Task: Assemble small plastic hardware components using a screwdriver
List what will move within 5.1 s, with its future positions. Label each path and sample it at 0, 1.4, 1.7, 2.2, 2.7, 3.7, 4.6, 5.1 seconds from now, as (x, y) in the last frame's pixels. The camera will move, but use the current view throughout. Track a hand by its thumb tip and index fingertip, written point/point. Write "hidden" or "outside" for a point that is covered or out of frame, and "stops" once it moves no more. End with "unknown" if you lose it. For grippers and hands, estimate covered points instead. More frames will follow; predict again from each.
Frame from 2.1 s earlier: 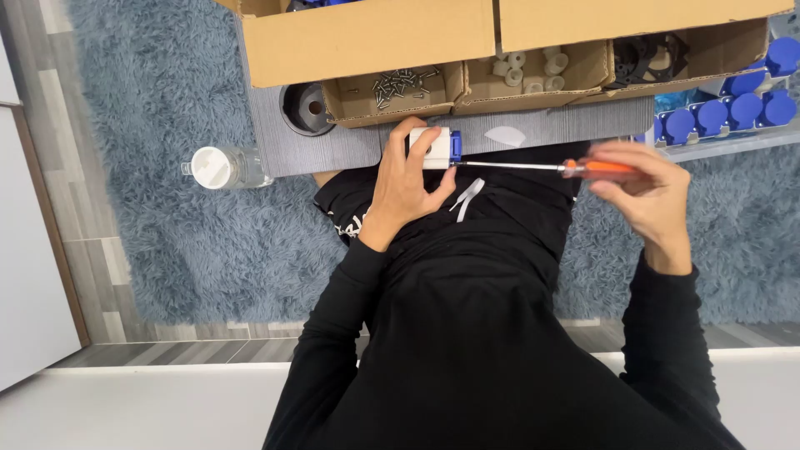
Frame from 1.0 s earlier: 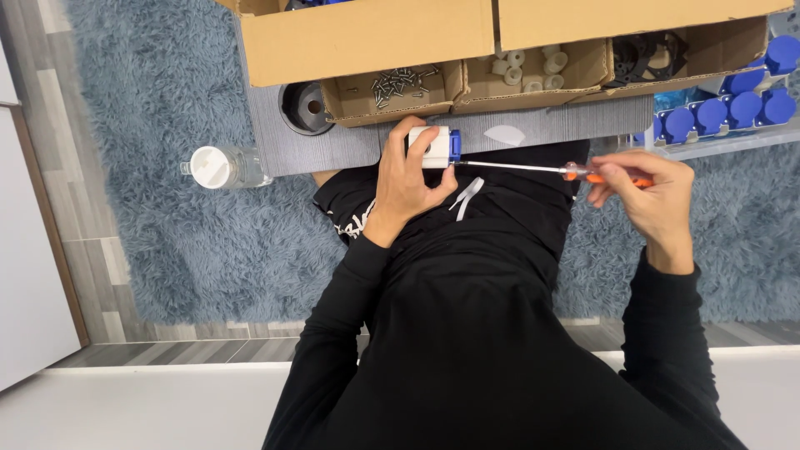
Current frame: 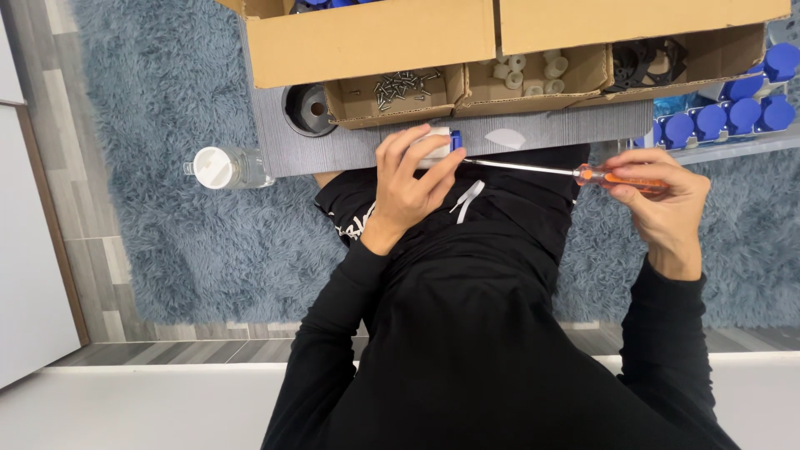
left hand: (450, 158)/(463, 151) (441, 163)/(443, 148) (462, 171)/(445, 138) (467, 175)/(447, 133) (466, 172)/(446, 133) (465, 171)/(447, 133) (466, 170)/(446, 133) (466, 170)/(456, 139)
right hand: (609, 187)/(618, 171) (620, 171)/(622, 163) (617, 170)/(618, 164) (615, 163)/(615, 159) (599, 183)/(613, 171) (593, 174)/(591, 167) (604, 160)/(587, 163) (606, 163)/(591, 160)

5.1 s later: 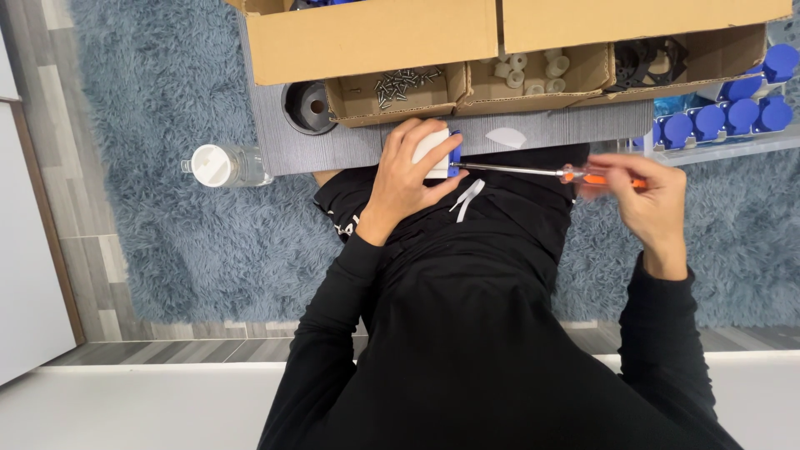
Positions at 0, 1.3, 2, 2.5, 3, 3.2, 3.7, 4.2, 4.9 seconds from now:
orange-handled screwdriver: (564, 174) (566, 174) (569, 168) (578, 166) (587, 164) (587, 159) (584, 160) (583, 166) (570, 164)
small metal screw: (455, 165) (455, 165) (455, 165) (457, 157) (429, 114) hidden hidden hidden hidden
left hand: (467, 169)/(457, 139) (470, 170)/(456, 134) (450, 163)/(455, 135) (457, 154)/(458, 142) (431, 118)/(416, 114) (432, 132)/(410, 128) (458, 167)/(437, 122) (465, 169)/(449, 152) (459, 162)/(458, 149)
right hand: (606, 164)/(591, 160) (601, 174)/(602, 166) (602, 178)/(610, 167) (610, 182)/(620, 174) (626, 184)/(638, 167) (638, 172)/(643, 157) (650, 160)/(648, 153) (648, 167)/(647, 158) (626, 157)/(622, 154)

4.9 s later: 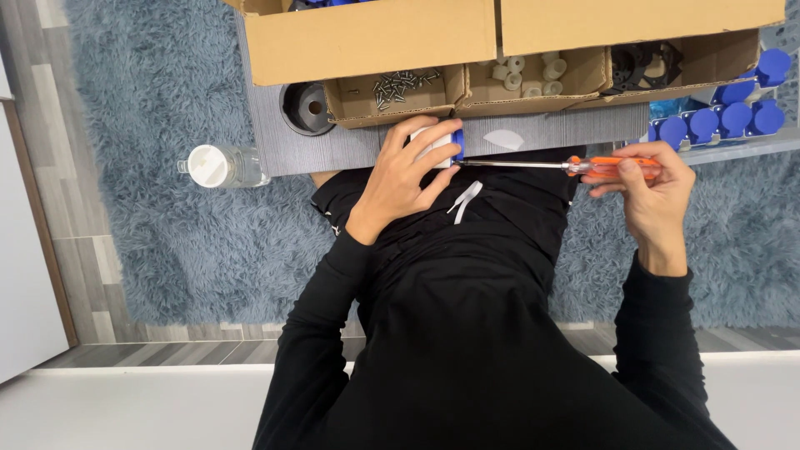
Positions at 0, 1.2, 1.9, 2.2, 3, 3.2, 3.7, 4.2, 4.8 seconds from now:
right hand: (622, 158)/(619, 155) (595, 180)/(608, 164) (596, 177)/(608, 163) (603, 158)/(589, 160) (594, 175)/(601, 163) (591, 180)/(603, 159) (602, 177)/(616, 158) (604, 163)/(603, 157) (611, 157)/(601, 158)

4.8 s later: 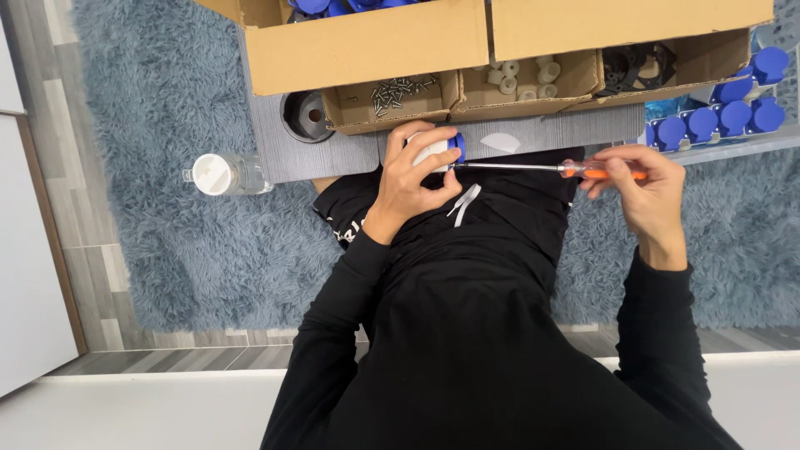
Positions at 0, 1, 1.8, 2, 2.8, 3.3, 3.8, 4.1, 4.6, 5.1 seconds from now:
orange-handled screwdriver: (559, 169) (569, 169) (584, 167) (586, 164) (580, 164) (571, 170) (563, 166) (559, 170) stops
small metal screw: (455, 165) (455, 165) (432, 141) (408, 108) hidden hidden hidden hidden hidden hidden
left hand: (448, 163)/(456, 155) (458, 159)/(457, 155) (439, 145)/(427, 140) (420, 116)/(390, 120) (458, 168)/(442, 129) (466, 172)/(448, 163) (456, 169)/(453, 158) stops
right hand: (607, 158)/(598, 159) (603, 180)/(614, 171) (626, 182)/(640, 173) (627, 183)/(640, 172) (636, 166)/(644, 157) (623, 169)/(632, 162) (612, 164)/(620, 155) (607, 161)/(600, 163) (591, 182)/(599, 159) (598, 161)/(591, 158)

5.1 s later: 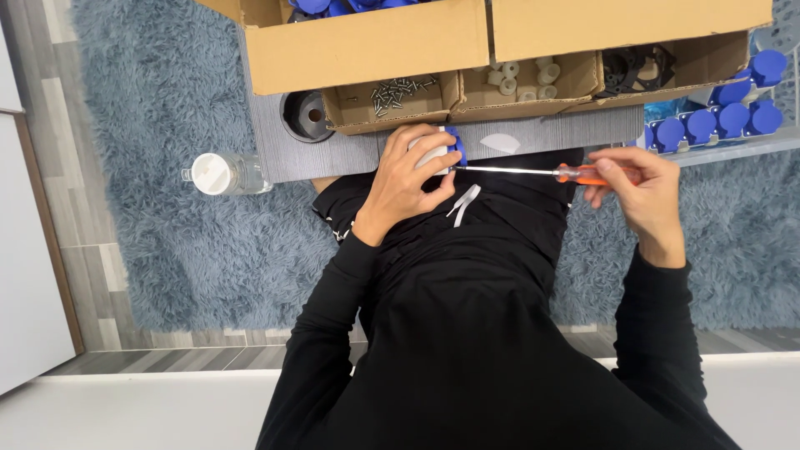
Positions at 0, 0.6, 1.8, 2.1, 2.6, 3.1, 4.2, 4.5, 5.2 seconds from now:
orange-handled screwdriver: (555, 172) (555, 172) (557, 169) (558, 165) (554, 168) (554, 173) (554, 168) (556, 168) (572, 170)
right hand: (597, 161)/(591, 158) (606, 148)/(587, 170) (603, 163)/(601, 161) (594, 175)/(602, 159) (589, 179)/(600, 161) (598, 157)/(591, 163) (610, 150)/(587, 151) (595, 179)/(601, 160) (616, 178)/(615, 169)

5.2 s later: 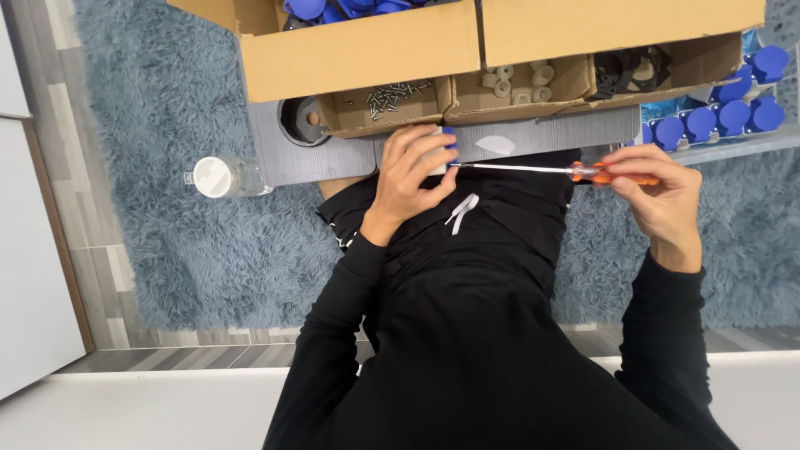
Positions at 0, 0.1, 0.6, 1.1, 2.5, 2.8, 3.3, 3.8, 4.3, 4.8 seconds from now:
orange-handled screwdriver: (568, 171) (568, 171) (568, 155) (562, 145) (547, 130) stops
blue lidded socket insert: (450, 143) (449, 140) (449, 150) (449, 150) (435, 159) (435, 166) (434, 185) (461, 195) (412, 175) (395, 165)
black rubber gasket: hidden hidden hidden hidden hidden hidden (442, 184) (462, 191) (672, 83) hidden
small metal screw: (455, 165) (460, 163) (426, 138) (386, 106) hidden hidden hidden hidden hidden hidden
left hand: (457, 162)/(455, 155) (456, 163)/(459, 158) (425, 149)/(424, 145) (388, 112)/(375, 117) (460, 185)/(436, 130) (456, 186)/(445, 134) (456, 214)/(434, 176) (474, 225)/(455, 183) (427, 203)/(391, 161) (364, 179)/(382, 128)
right hand: (611, 179)/(610, 169) (614, 178)/(613, 168) (611, 162)/(614, 155) (595, 151)/(601, 141) (449, 180)/(457, 136) (445, 180)/(456, 135) (461, 178)/(479, 138) (475, 173)/(470, 172) (695, 87)/(690, 80) (576, 128)/(578, 122)

